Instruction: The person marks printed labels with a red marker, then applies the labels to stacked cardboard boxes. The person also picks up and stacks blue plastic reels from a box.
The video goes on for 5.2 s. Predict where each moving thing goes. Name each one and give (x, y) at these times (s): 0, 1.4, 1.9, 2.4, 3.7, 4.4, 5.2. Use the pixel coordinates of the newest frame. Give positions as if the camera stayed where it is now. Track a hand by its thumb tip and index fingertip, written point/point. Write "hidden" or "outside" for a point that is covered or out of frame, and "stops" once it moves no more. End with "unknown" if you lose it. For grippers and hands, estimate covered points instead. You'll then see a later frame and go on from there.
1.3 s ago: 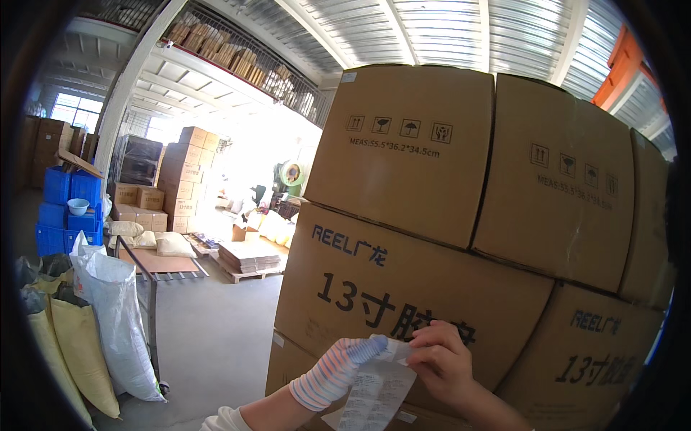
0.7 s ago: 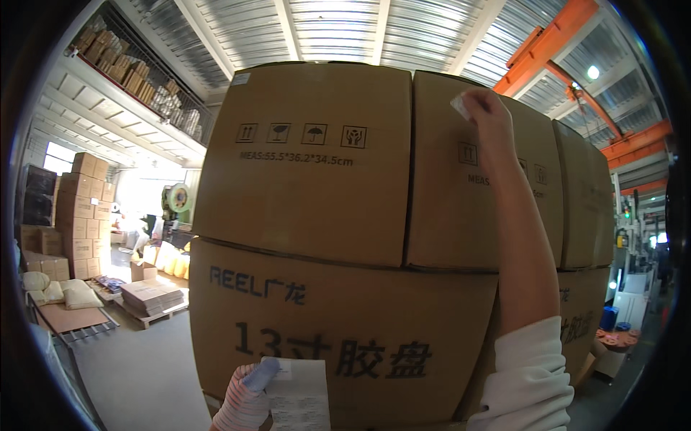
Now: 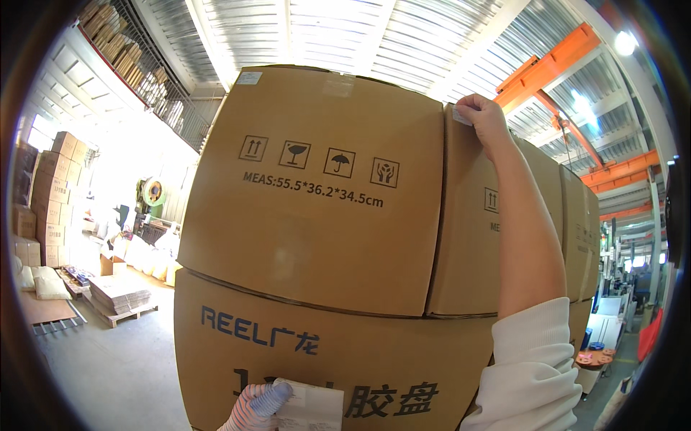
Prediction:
long white label strip: (311, 408) outside hidden hidden (575, 369) (545, 346) (512, 330)
left hand: (282, 385)/(301, 396) outside unknown
right hand: (457, 107)/(456, 107) (461, 227)/(475, 187) unknown

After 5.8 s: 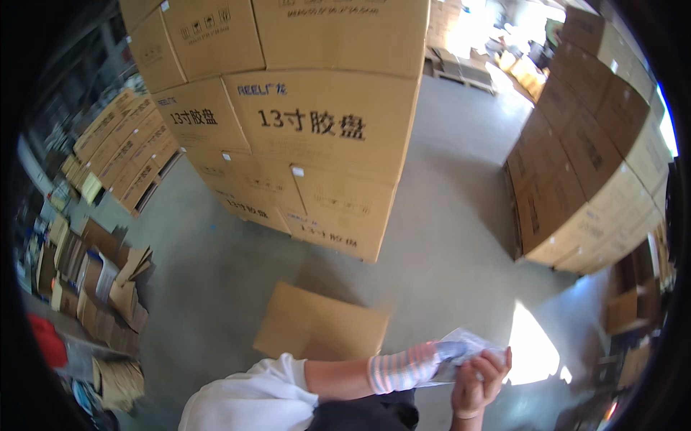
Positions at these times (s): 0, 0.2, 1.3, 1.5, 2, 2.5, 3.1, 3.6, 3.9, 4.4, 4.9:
long white label strip: (462, 351) (498, 303) (462, 83) (452, 83) (409, 79) (392, 77) (411, 72) (426, 68) (452, 35) (468, 36) (457, 32)
small white label: hidden hidden (477, 19) outside hidden hidden hidden hidden hidden hidden hidden
left hand: (450, 357)/(469, 353) (482, 296)/(498, 289) (455, 79)/(450, 76) (452, 85)/(442, 82) (422, 94)/(408, 92) (401, 97)/(397, 91) (400, 91)/(398, 85) (422, 69)/(414, 64) (445, 20)/(430, 23) (464, 19)/(454, 23) (447, 16)/(442, 20)
right hand: (465, 368)/(463, 369) (504, 303)/(509, 304) (483, 20)/(483, 19) outside unknown

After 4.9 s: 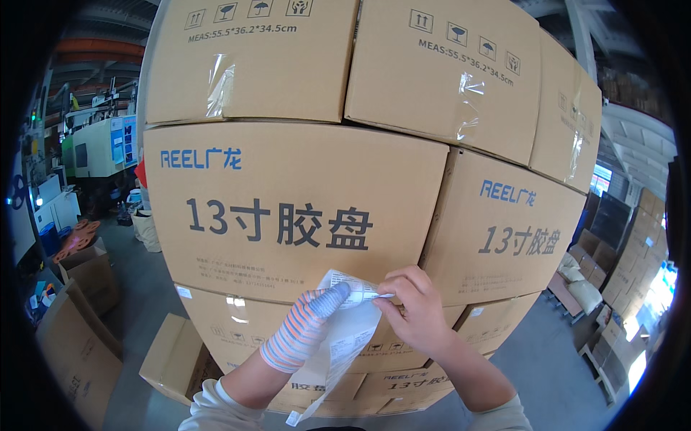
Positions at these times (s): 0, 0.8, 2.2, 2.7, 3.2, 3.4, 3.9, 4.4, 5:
long white label strip: (345, 329) (340, 277) (347, 261) (348, 289) (451, 297) (488, 318) (494, 313) (464, 295) (466, 271)
small white label: (373, 293) hidden outside stops
small white label: hidden hidden hidden hidden (473, 270) (510, 297) (507, 312) (592, 97) (548, 43)
left hand: (342, 285)/(361, 291) (332, 255)/(345, 257) (335, 279)/(351, 280) (331, 289)/(343, 284) (457, 273)/(465, 273) (490, 293)/(497, 294) (488, 308)/(487, 307) (449, 285)/(453, 283) (450, 297)/(461, 278)
right hand: (375, 301)/(381, 293) (362, 273)/(367, 274) outside (399, 59)/(416, 18) (460, 304)/(471, 281) (487, 321)/(499, 307) (500, 327)/(508, 322) (567, 77)/(568, 75) (539, 31)/(547, 20)

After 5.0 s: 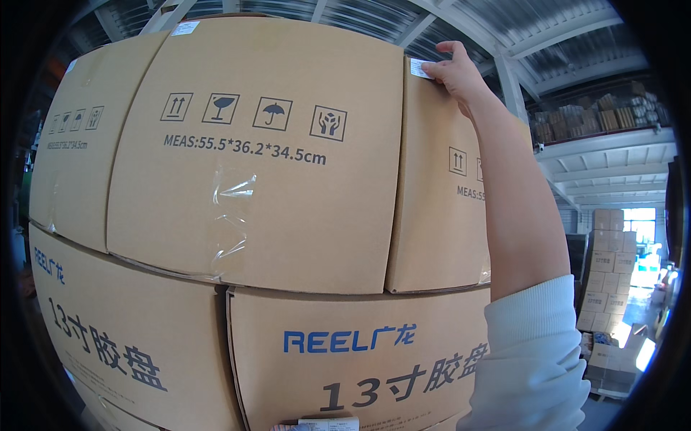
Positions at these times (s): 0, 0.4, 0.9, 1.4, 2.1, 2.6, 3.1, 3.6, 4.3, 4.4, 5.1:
long white label strip: (328, 425) (328, 428) outside hidden hidden hidden hidden hidden hidden hidden (38, 270)
small white label: (421, 69) (421, 70) (436, 60) (470, 39) hidden hidden hidden hidden hidden hidden hidden
left hand: outside outside/(316, 430) outside unknown
right hand: (421, 66)/(435, 49) (421, 71)/(437, 50) (413, 86)/(435, 64) outside unknown

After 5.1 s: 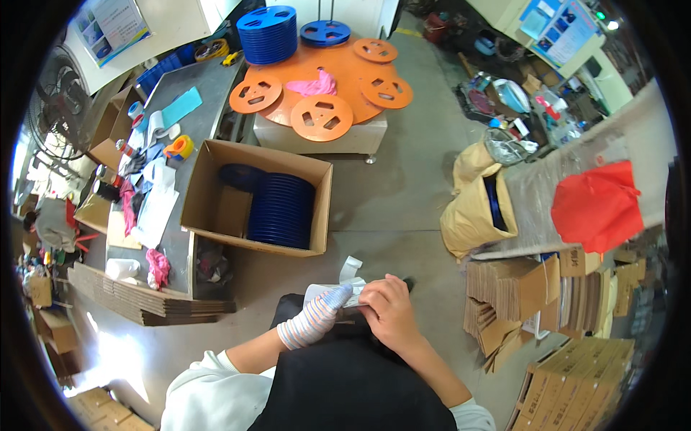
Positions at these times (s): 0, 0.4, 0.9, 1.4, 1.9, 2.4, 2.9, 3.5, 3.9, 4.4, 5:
long white label strip: (337, 293) (395, 253) (380, 302) (359, 310) (356, 316) (359, 315) (359, 317) (359, 318) (363, 304) (342, 275) (181, 228)
small white label: (356, 293) (408, 263) (342, 259) (313, 257) (311, 254) (308, 254) (308, 254) (307, 254) hidden hidden hidden
left hand: (348, 286)/(358, 291) (383, 262)/(385, 260) (359, 333)/(358, 337) (337, 332)/(335, 339) (330, 335)/(330, 345) (333, 335)/(336, 344) (332, 337)/(337, 346) (336, 338)/(342, 346) (346, 324)/(346, 327) (318, 258)/(325, 246) (152, 281)/(159, 270)
right hand: (361, 307)/(364, 302) (416, 275)/(421, 268) (381, 237)/(380, 236) (313, 258)/(311, 257) (311, 254)/(307, 246) (307, 254)/(307, 246) (307, 254)/(308, 246) (314, 254)/(317, 248) (345, 273)/(344, 270) (375, 280)/(361, 264) (173, 196)/(162, 199)

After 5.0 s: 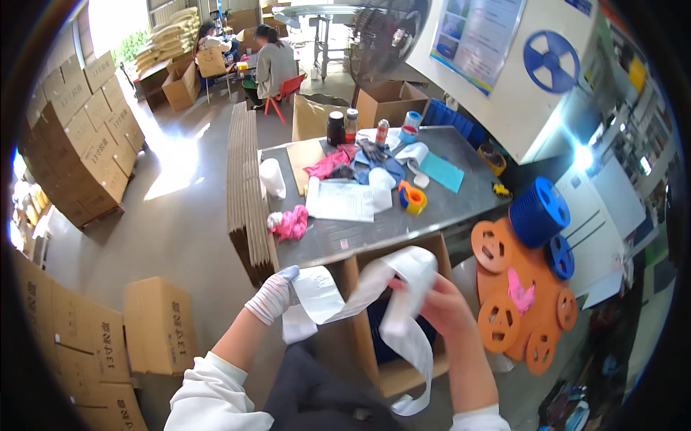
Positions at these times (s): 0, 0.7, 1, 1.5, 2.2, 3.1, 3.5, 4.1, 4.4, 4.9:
long white label strip: (373, 286) (313, 179) (315, 206) (316, 212) stops
stack of blue plastic reels: (545, 207) (545, 207) (545, 207) (545, 207) (545, 207) (545, 207) (546, 209) (543, 221) (547, 241) (504, 326)
left hand: (297, 261)/(310, 263) (298, 173)/(301, 178) (295, 192)/(290, 193) (315, 297)/(318, 298) (369, 401)/(373, 399) (401, 360)/(397, 357) (426, 389)/(414, 387) (425, 389)/(419, 386) (428, 367)/(424, 364) (411, 351)/(409, 344)
right hand: (423, 294)/(408, 274) (320, 234)/(334, 231) (323, 297)/(328, 291) (343, 355)/(347, 352) unknown

